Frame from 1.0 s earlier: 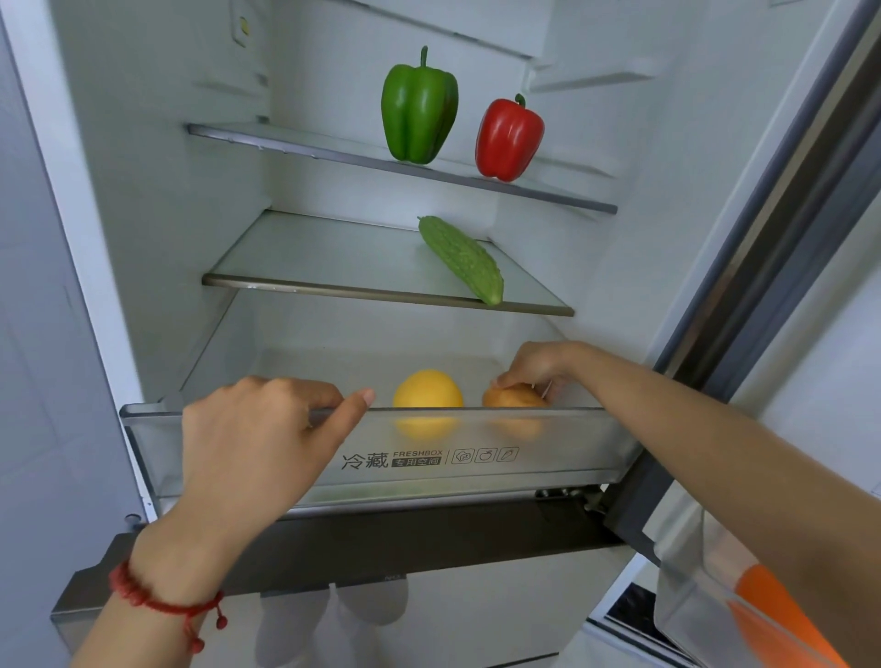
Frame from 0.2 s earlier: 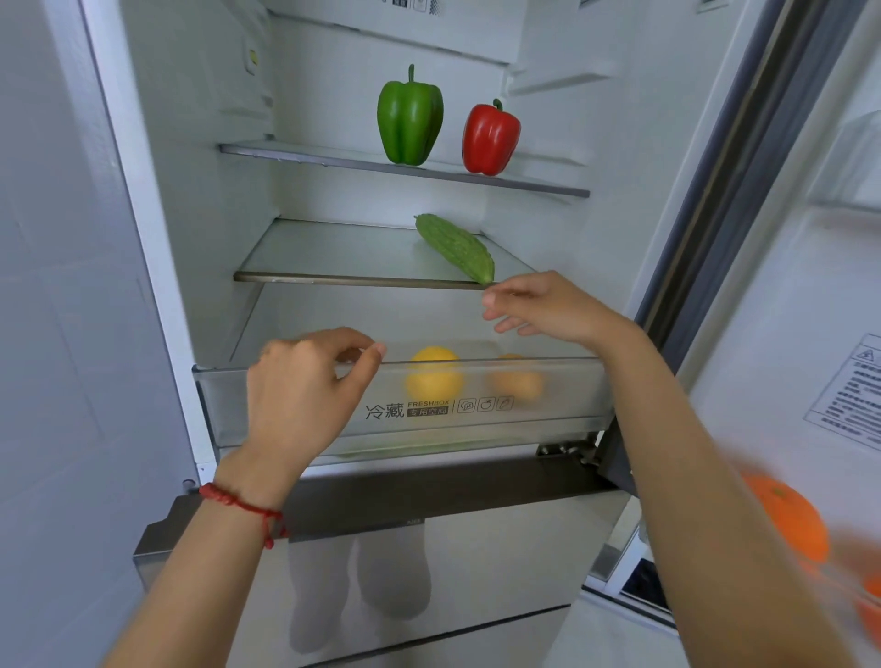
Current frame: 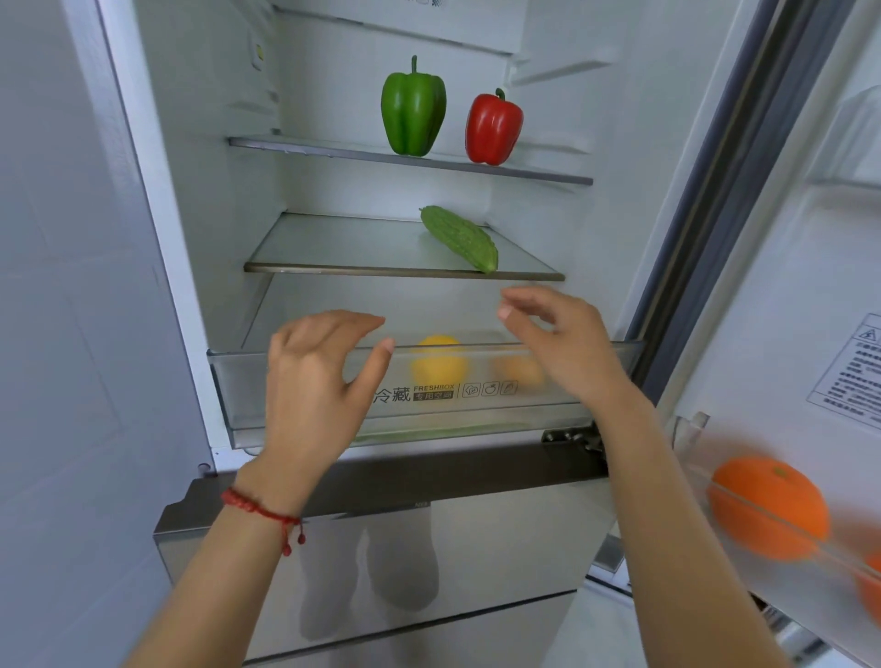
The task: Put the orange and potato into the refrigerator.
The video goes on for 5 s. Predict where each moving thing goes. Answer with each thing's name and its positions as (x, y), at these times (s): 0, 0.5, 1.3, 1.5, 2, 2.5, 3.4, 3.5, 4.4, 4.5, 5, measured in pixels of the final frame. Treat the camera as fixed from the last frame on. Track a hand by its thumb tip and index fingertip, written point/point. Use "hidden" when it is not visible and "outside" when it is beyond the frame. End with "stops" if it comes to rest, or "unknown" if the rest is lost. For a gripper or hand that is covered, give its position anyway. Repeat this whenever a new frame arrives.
clear plastic fridge drawer: (427, 390) (442, 384) (431, 345) (431, 345) (422, 328) (414, 313) (412, 314) (412, 314) (412, 314) (412, 314) hidden
left hand: (386, 335)/(380, 325) (403, 367)/(386, 325) (380, 349)/(354, 298) (378, 362)/(337, 312) (371, 347)/(334, 298) (371, 331)/(336, 286) (396, 368)/(364, 331) (398, 388)/(367, 352) outside outside outside
right hand: (498, 309)/(496, 291) (479, 356)/(484, 313) (471, 340)/(492, 293) (477, 354)/(504, 308) (463, 341)/(488, 297) (456, 328)/(478, 286) (459, 368)/(468, 335) (462, 386)/(470, 351) outside outside outside

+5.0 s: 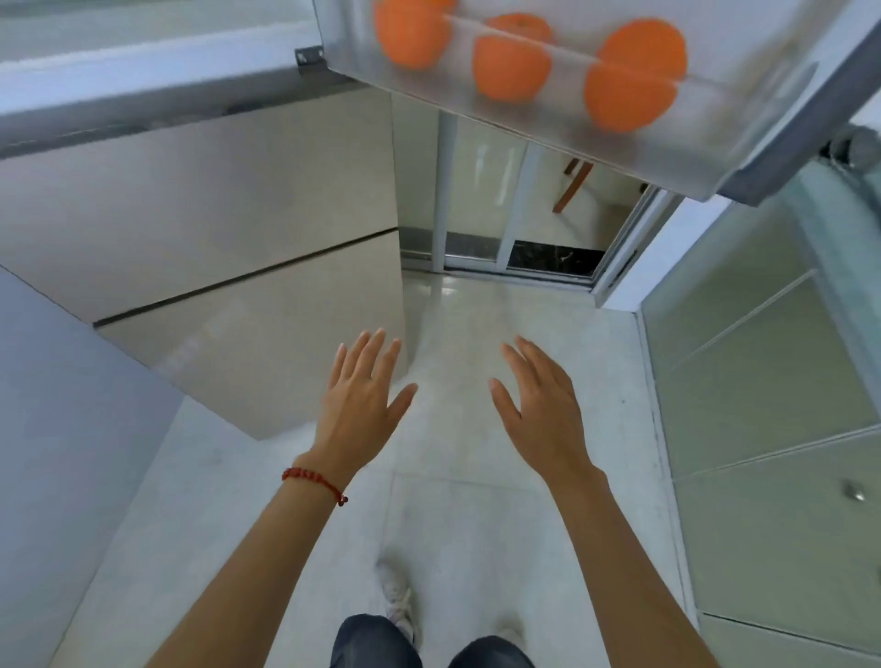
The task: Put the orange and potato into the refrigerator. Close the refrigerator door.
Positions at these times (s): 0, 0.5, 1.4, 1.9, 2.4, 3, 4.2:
refrigerator door: (606, 69) (606, 69) (606, 69) (606, 69) (606, 69) (570, 99) (337, 114)
left hand: (415, 381)/(393, 345) (647, 466)/(612, 421) (764, 342)/(747, 304) (742, 289)/(711, 260) (716, 299)/(676, 278) (718, 323)/(661, 317) (559, 582)/(483, 593)
right hand: (495, 378)/(505, 351) (740, 484)/(731, 451) (844, 352)/(836, 343) (817, 264)/(790, 253) (779, 236)/(747, 215) (809, 144)/(779, 112) (532, 399)/(519, 313)

